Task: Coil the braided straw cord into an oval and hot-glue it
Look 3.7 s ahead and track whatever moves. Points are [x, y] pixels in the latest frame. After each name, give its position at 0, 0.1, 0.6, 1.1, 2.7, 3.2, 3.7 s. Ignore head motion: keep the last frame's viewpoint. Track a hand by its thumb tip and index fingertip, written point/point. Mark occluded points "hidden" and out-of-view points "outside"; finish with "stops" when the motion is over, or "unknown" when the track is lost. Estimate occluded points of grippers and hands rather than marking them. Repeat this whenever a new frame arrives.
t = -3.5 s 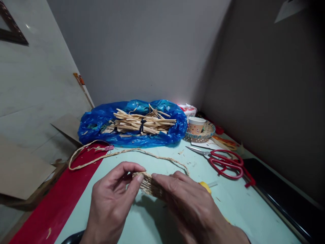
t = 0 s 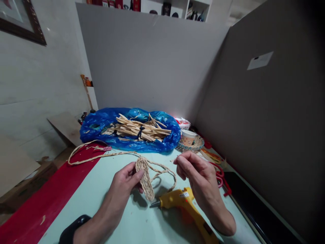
oval coil of braided straw cord: [145, 179] [142, 177] [149, 184] [152, 194] [151, 195] [152, 192] [141, 178]
left hand: [149, 169]/[148, 169] [146, 167]/[145, 168] [151, 176]/[146, 160] [150, 178]/[147, 176] unknown
right hand: [179, 157]/[178, 169] [181, 156]/[185, 172] [163, 172]/[154, 162] [156, 183]/[153, 189] [153, 184]/[151, 186] [168, 174]/[169, 183] [194, 171]/[193, 186]

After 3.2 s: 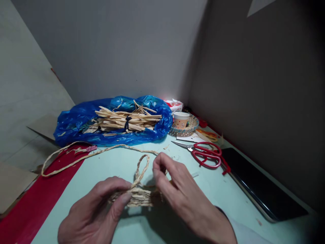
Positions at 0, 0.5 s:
oval coil of braided straw cord: [136, 197] [122, 181]
left hand: [127, 190]/[128, 186] [114, 172]/[108, 166]
right hand: [155, 169]/[157, 180] [187, 161]/[187, 178]

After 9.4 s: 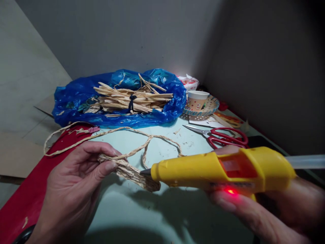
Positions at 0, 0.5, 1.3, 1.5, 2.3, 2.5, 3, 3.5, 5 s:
oval coil of braided straw cord: [129, 172] [128, 171] [114, 154] [105, 150] [140, 203] [138, 205] [138, 203] [138, 195] [144, 187]
yellow hot glue gun: [226, 172] [225, 171] [221, 140] [189, 170] [155, 215] stops
left hand: [121, 156]/[111, 153] [117, 157]/[108, 154] [104, 141]/[98, 138] [95, 137]/[90, 133] [127, 173]/[126, 173] [129, 174]/[130, 174] [132, 175]/[130, 175] [135, 170]/[134, 171] [141, 175]/[144, 175]
right hand: [218, 200]/[206, 178] [220, 199]/[210, 172] [226, 135]/[214, 178] [189, 154]/[200, 209] [169, 174]/[152, 173] [172, 193]/[152, 179] [167, 191]/[163, 206] [148, 214]/[141, 181] [153, 197]/[145, 185]

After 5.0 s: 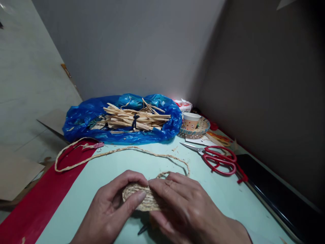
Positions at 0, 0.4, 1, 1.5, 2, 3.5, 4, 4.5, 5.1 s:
oval coil of braided straw cord: [147, 198] [148, 199] [145, 199] [146, 198] [144, 200] [145, 207] [141, 201] [142, 201] [145, 195]
left hand: [145, 186]/[147, 187] [148, 187]/[146, 187] [145, 188]/[142, 188] [150, 189]/[145, 185] [149, 190]/[145, 190] [143, 193]/[144, 197] [145, 192]/[145, 193] [146, 190]/[145, 191] [133, 183]/[145, 167]
right hand: [155, 208]/[148, 196] [153, 207]/[147, 197] [151, 209]/[148, 191] [150, 209]/[147, 190] [150, 210]/[148, 194] [169, 204]/[158, 208] [159, 217]/[157, 212] [151, 210]/[151, 198] [157, 207]/[154, 196]

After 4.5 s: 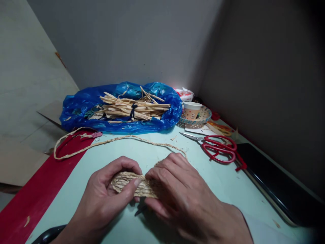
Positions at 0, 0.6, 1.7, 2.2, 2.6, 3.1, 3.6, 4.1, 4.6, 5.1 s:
oval coil of braided straw cord: [137, 186] [140, 181] [144, 181] [143, 183] [142, 185] [140, 189] [141, 184] [147, 169] [151, 162] [151, 165]
left hand: [141, 176]/[140, 177] [127, 169]/[140, 154] [121, 151]/[123, 156] [123, 153]/[116, 169] [144, 178]/[148, 160] [145, 181]/[151, 175] [146, 173]/[152, 158] [110, 144]/[105, 136] [119, 152]/[119, 151] [126, 155]/[115, 174]
right hand: [146, 195]/[147, 183] [152, 191]/[149, 182] [156, 187]/[153, 178] [154, 190]/[150, 180] [153, 193]/[147, 183] [149, 193]/[144, 185] [152, 188]/[145, 183] [159, 174]/[156, 165] [162, 170]/[161, 159] [160, 174]/[160, 164]

